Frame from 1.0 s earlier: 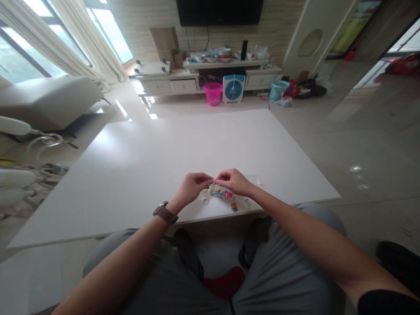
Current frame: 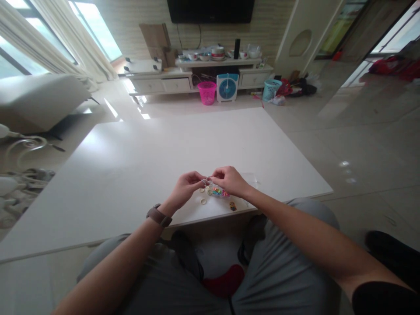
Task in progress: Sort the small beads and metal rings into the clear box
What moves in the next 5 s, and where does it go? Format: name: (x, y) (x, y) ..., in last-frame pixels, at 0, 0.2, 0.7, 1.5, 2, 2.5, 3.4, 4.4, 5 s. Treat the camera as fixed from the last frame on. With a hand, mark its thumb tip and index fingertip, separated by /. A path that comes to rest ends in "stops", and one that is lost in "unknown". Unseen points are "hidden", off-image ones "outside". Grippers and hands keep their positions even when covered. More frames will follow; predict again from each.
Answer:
right hand: (210, 179)/(212, 183) (209, 181)/(210, 185) (211, 181)/(209, 187) (218, 181)/(217, 183) (215, 179)/(215, 181) (211, 188)/(208, 187) (219, 182)/(216, 182) (215, 188)/(216, 191) (220, 178)/(220, 179)

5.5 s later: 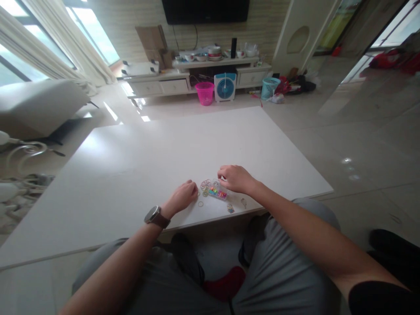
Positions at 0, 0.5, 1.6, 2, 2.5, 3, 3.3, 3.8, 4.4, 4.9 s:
thin yellowish ring: hidden hidden hidden hidden (203, 187) (205, 183) (203, 182) (208, 183) (216, 183) (216, 183)
left hand: (197, 190)/(196, 194) (198, 193)/(198, 196) (201, 185)/(203, 183) (204, 194)/(206, 192) (204, 189)/(203, 191) (207, 184)/(203, 184) (207, 182)/(202, 184) (208, 185)/(207, 184) (202, 183)/(203, 180) (203, 184)/(204, 182)
right hand: (221, 180)/(221, 181) (218, 183)/(219, 185) (218, 183)/(218, 184) (218, 182)/(217, 182) (216, 184)/(216, 184) (204, 185)/(206, 185) (204, 182)/(204, 184) (209, 183)/(209, 181) (221, 181)/(216, 182) (219, 181)/(216, 182)

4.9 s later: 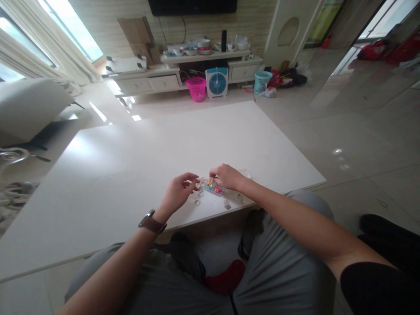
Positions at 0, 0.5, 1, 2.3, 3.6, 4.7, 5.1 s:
left hand: (198, 182)/(199, 180) (197, 183)/(199, 181) (196, 183)/(199, 181) (198, 192)/(198, 195) (203, 186)/(202, 184) (197, 184)/(197, 182) (197, 185)/(198, 185)
right hand: (215, 178)/(211, 180) (219, 178)/(215, 180) (220, 180)/(216, 181) (217, 181)/(216, 182) (204, 187)/(205, 190) (216, 179)/(214, 181) (218, 180)/(215, 181)

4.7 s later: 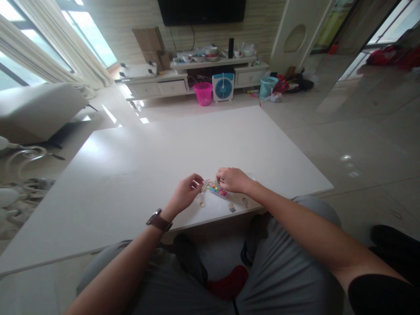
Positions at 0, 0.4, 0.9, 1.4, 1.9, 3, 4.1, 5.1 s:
left hand: (203, 186)/(203, 184) (202, 187)/(203, 187) (199, 190)/(201, 189) (201, 189)/(201, 190) (200, 189)/(199, 191) (203, 187)/(202, 191) (202, 199)/(204, 199) (204, 186)/(204, 188)

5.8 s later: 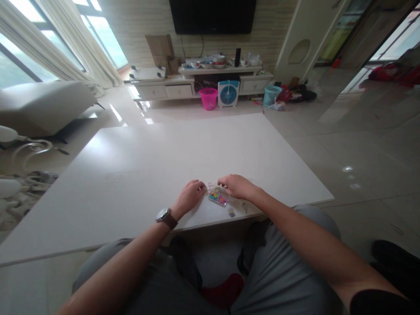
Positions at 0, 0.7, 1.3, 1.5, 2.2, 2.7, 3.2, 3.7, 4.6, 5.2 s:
right hand: (227, 188)/(218, 187) (209, 192)/(208, 190) (212, 186)/(212, 186) (210, 188)/(210, 188) (227, 195)/(225, 197) (227, 192)/(223, 194) (228, 192)/(224, 194) (227, 191)/(223, 192) (212, 191)/(215, 191) (221, 186)/(222, 188)

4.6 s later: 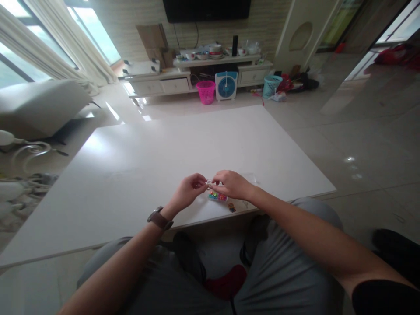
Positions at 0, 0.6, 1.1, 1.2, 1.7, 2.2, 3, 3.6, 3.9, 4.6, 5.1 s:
left hand: (210, 186)/(207, 184) (210, 184)/(206, 181) (207, 184)/(206, 183) (207, 183)/(206, 183) (207, 183)/(206, 183) (207, 184)/(206, 183) (205, 187)/(209, 183) (206, 189)/(206, 191) (204, 188)/(204, 191) (201, 187)/(203, 191) (198, 189)/(201, 190)
right hand: (211, 186)/(214, 187) (220, 182)/(221, 184) (224, 186)/(226, 187) (225, 187)/(226, 188) (228, 186)/(224, 186) (227, 188)/(224, 189) (225, 184)/(222, 184) (225, 184)/(223, 186) (224, 184)/(224, 186) (226, 187)/(226, 189) (226, 189)/(226, 191)

